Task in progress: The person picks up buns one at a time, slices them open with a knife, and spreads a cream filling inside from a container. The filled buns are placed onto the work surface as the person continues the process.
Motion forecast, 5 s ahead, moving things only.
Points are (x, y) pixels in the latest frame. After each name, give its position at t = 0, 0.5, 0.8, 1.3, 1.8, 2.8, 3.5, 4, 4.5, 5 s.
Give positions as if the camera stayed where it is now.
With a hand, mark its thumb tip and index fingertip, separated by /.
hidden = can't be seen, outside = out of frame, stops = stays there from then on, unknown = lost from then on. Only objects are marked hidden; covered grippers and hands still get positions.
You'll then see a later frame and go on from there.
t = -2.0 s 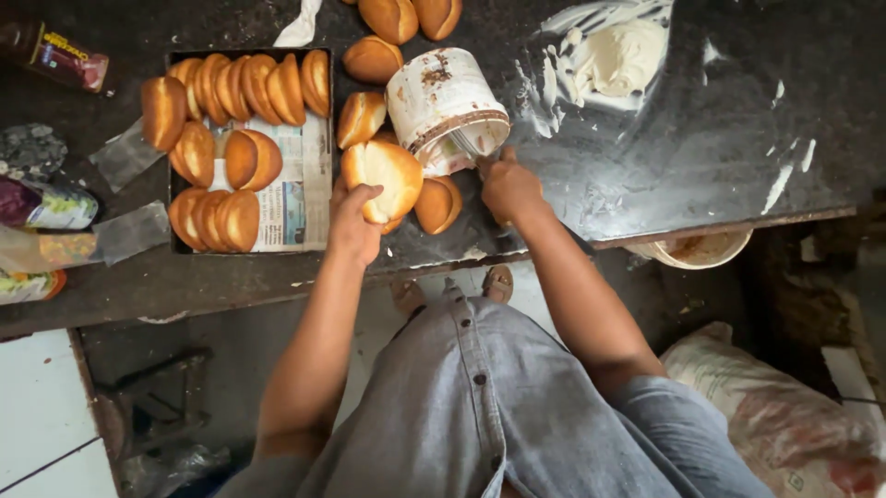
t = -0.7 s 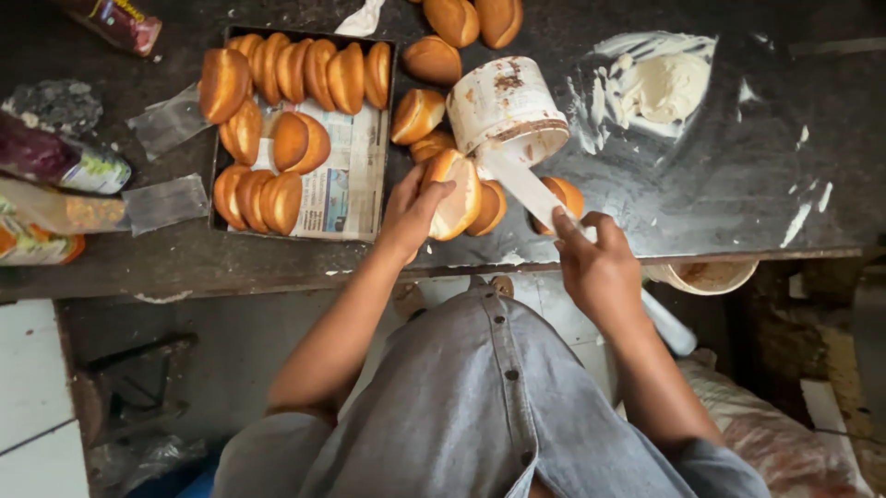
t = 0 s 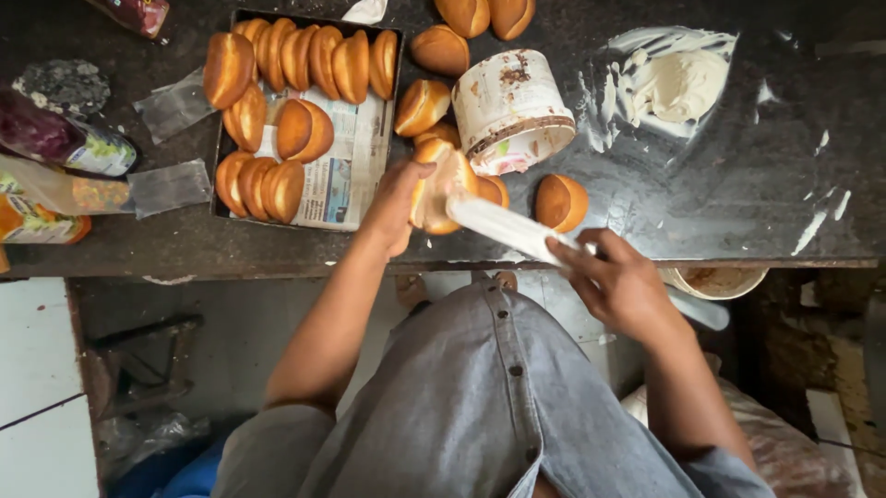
long spreading knife with black handle: (574, 256) (523, 270) (582, 238) (616, 233) (592, 215) (557, 244) (544, 185) (591, 248) (600, 247) (545, 259)
golden split bun: (303, 131) (303, 131) (303, 131) (303, 131) (314, 120) (470, 216) (435, 186) (429, 184) (450, 149) (469, 172)
left hand: (426, 167)/(441, 159) (433, 155)/(449, 146) (438, 168)/(461, 151) (393, 155)/(432, 144) (388, 95)/(355, 52) (432, 207)/(457, 179) (430, 197)/(435, 170) (429, 198)/(409, 161) (437, 146)/(429, 114) (452, 152)/(468, 136)
right hand: (566, 272)/(550, 244) (545, 295)/(524, 268) (561, 240)/(551, 210) (599, 237)/(602, 205) (590, 244)/(600, 207) (533, 239)/(550, 187) (530, 179)/(526, 169) (582, 231)/(572, 242) (571, 253)/(555, 214) (557, 279)/(535, 248)

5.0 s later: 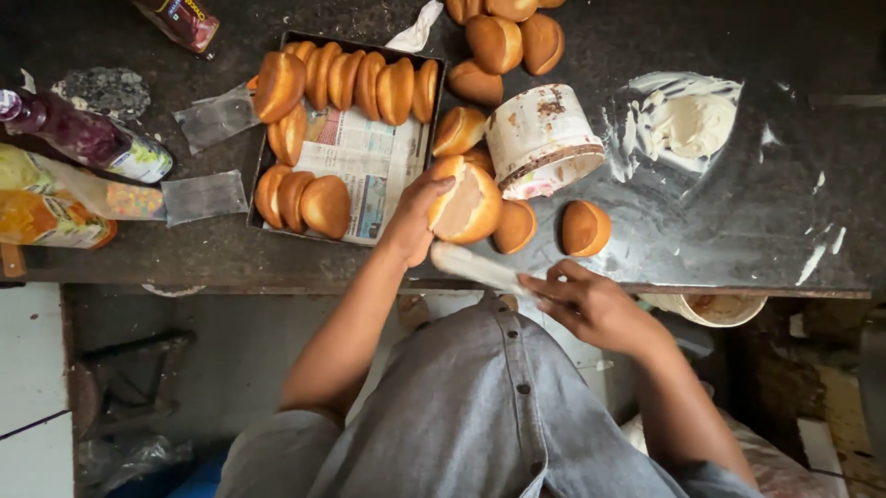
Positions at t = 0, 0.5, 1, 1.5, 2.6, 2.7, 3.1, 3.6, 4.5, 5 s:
long spreading knife with black handle: (533, 288) (628, 246) (645, 238) (550, 221) (654, 233) (657, 235) (645, 242) (609, 256) (582, 207) (569, 246)
stained white plastic tub: (543, 140) (543, 140) (543, 140) (543, 140) (543, 140) (543, 140) (543, 140) (571, 163) (566, 117) (585, 128)
golden split bun: (462, 199) (455, 198) (471, 27) (519, 83) stops
golden split bun: (325, 206) (325, 206) (325, 206) (294, 200) (632, 242) (643, 247) (607, 250) (602, 118) (637, 92) (616, 104)
left hand: (446, 183)/(462, 168) (416, 173)/(450, 168) (412, 39)/(379, 18) (338, 217)/(319, 182) (609, 289)/(615, 252) (613, 290)/(620, 249) (551, 251)/(546, 193) (566, 127)/(556, 66) (619, 110)/(614, 55) (598, 122)/(589, 68)
right hand: (544, 307)/(523, 277) (600, 239)/(596, 205) (633, 253)/(644, 220) (548, 241)/(566, 180) (612, 271)/(639, 202) (619, 267)/(649, 198) (628, 260)/(648, 203) (614, 271)/(614, 230) (579, 210)/(580, 183) (551, 216)/(543, 190)

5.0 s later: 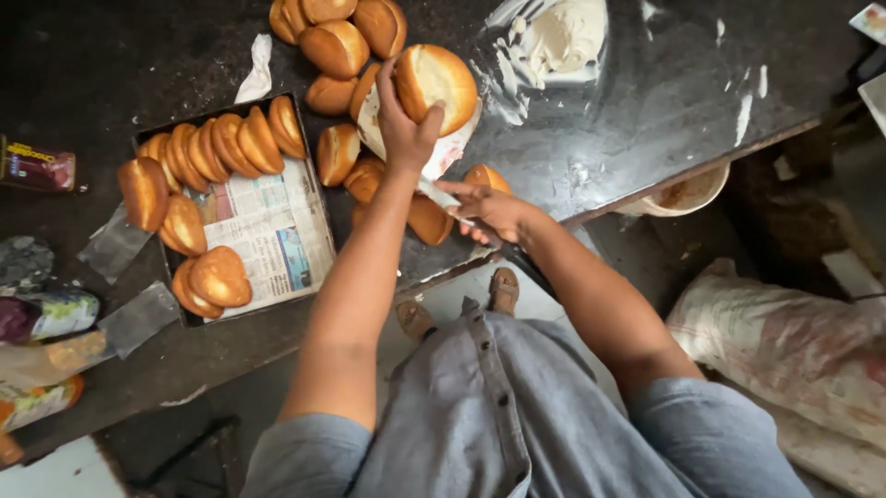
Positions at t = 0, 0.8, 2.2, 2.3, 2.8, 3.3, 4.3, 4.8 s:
long spreading knife with black handle: (485, 228) (502, 219) (626, 258) (633, 254) (668, 220) (548, 212) (477, 206) (563, 215)
golden split bun: (436, 89) (423, 174) (426, 198) (448, 200) (455, 16) (437, 2) stops
golden split bun: (220, 277) (220, 277) (220, 277) (220, 277) (220, 277) (194, 300) (432, 237) (372, 198)
left hand: (440, 104)/(401, 58) (436, 214)/(398, 158) (373, 200)/(401, 178) (396, 213)/(419, 182) (409, 20)/(360, 0) (228, 292)/(162, 314) (401, 270)/(416, 215) (351, 216)/(356, 189)
right hand: (451, 211)/(435, 186) (505, 227)/(485, 196) (591, 263)/(575, 229) (603, 259)/(593, 223) (655, 239)/(661, 201) (546, 229)/(529, 196) (468, 244)/(448, 173) (547, 215)/(535, 194)

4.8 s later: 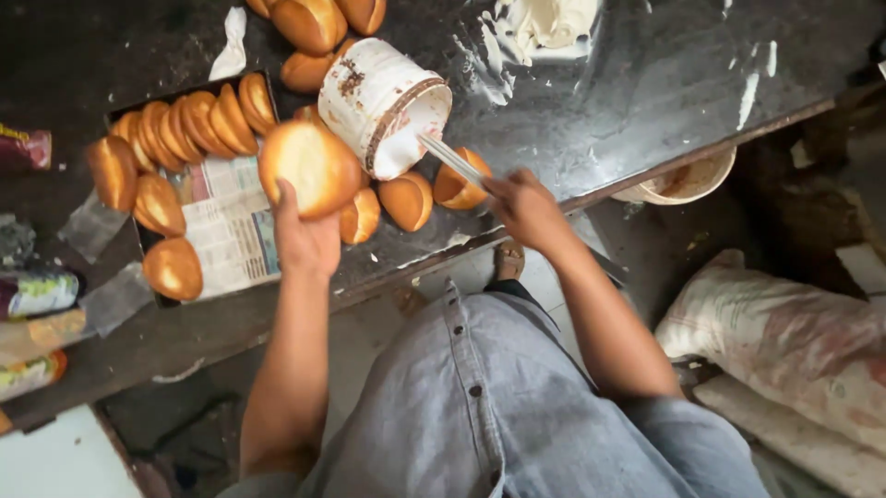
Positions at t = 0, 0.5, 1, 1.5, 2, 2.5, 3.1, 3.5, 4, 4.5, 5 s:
long spreading knife with black handle: (512, 205) (436, 172) (509, 247) (443, 229) (476, 237) (450, 264) (483, 255) (480, 269) (512, 243) (490, 280) (581, 247)
golden split bun: (310, 169) (304, 162) (281, 179) (359, 172) (346, 174) (353, 191) (364, 178) (373, 180) (395, 188) (395, 157) (419, 4)
left hand: (278, 184)/(295, 157) (274, 166)/(297, 141) (293, 184)/(268, 151) (370, 195)/(347, 143) (332, 185)/(325, 138) (325, 194)/(338, 150) (335, 190)/(343, 142) (329, 189)/(348, 144) (331, 190)/(374, 158) (314, 176)/(363, 142) outside
right hand: (496, 204)/(485, 180) (410, 175)/(400, 168) (501, 224)/(480, 219) (447, 256)/(439, 221) (478, 254)/(461, 218) (470, 281)/(436, 261) (490, 277)/(465, 245) (494, 285)/(468, 264) (523, 258)/(499, 234) (506, 299)/(477, 277) (590, 253)/(567, 233)

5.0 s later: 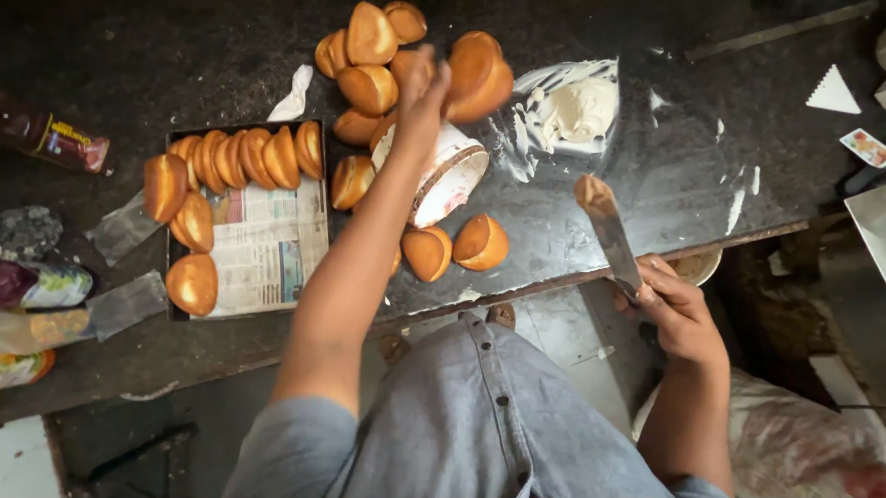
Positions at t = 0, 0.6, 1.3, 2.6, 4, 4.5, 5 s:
long spreading knife with black handle: (630, 284) (537, 245) (437, 219) (495, 219) (553, 283) (546, 281) (566, 287)
golden split bun: (192, 284) (160, 293) (350, 249) (426, 134) (479, 215) (482, 227) (487, 215)
left hand: (443, 63)/(430, 42) (214, 285)/(153, 282) (408, 269)/(392, 252) (413, 146)/(406, 124) (464, 186)/(477, 163) (471, 206)/(485, 176) (458, 193)/(473, 165)
right hand: (638, 288)/(616, 270) (550, 255)/(529, 245) (405, 251)/(416, 191) (467, 213)/(456, 207) (565, 298)/(538, 269) (559, 296)/(531, 270) (576, 302)/(553, 277)

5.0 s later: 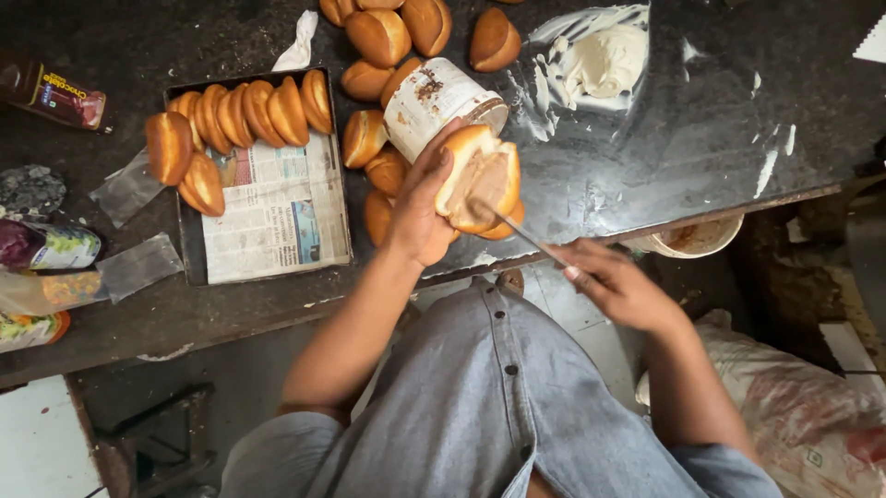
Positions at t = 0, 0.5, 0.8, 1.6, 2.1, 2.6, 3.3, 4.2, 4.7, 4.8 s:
long spreading knife with black handle: (558, 260) (564, 246) (583, 278) (651, 248) (531, 213) (502, 222) (487, 255) (521, 231) (574, 255) (556, 241)
golden split bun: (479, 178) (489, 189) (485, 195) (469, 17) stops
golden split bun: (169, 148) (169, 148) (169, 148) (169, 148) (169, 148) (169, 148) (179, 119) (462, 189) (471, 186) (483, 192)
left hand: (445, 153)/(464, 122) (475, 170)/(487, 135) (453, 163)/(481, 142) (485, 464)/(588, 392) outside/(502, 428) (409, 448)/(439, 393) (202, 126)/(126, 96) (450, 197)/(443, 163) (461, 185)/(454, 155) (478, 193)/(468, 162)
right hand: (567, 276)/(545, 249) (568, 266)/(552, 230) (596, 299)/(569, 269) (654, 257)/(641, 225) (536, 222)/(512, 197) (508, 230)/(488, 205) (463, 269)/(464, 221) (503, 243)/(509, 196) (566, 266)/(565, 223) (551, 258)/(550, 218)

